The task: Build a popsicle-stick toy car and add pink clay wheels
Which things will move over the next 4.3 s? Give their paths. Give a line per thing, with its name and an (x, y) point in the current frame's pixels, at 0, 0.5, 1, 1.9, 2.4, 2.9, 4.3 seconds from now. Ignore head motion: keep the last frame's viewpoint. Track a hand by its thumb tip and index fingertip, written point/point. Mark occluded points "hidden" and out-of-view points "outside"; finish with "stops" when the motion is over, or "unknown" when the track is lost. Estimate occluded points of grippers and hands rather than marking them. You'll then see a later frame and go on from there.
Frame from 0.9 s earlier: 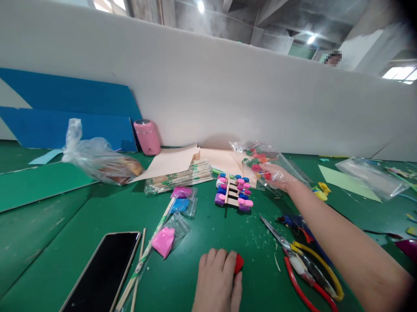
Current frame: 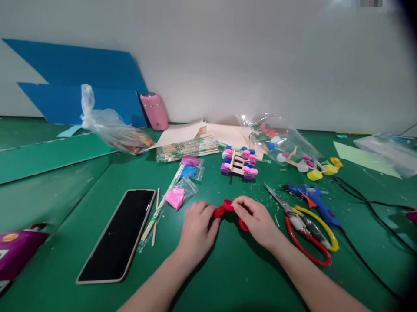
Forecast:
red plastic bottle cap: (228, 205) (227, 204) (241, 198) (216, 204) (208, 197) (203, 193) (217, 202)
red plastic bottle cap: (219, 211) (217, 208) (222, 203) (222, 203) (222, 203) (232, 198) (232, 202)
left hand: (218, 218)/(220, 215) (224, 220)/(222, 202) (224, 218)/(219, 199) (218, 212)/(218, 201) (211, 204)/(210, 193) (207, 199)/(207, 188) (213, 210)/(211, 192)
right hand: (235, 205)/(233, 212) (234, 212)/(228, 215) (250, 195)/(249, 205) (234, 207)/(229, 194) (222, 218)/(219, 201) (236, 207)/(230, 198) (234, 214)/(229, 215)

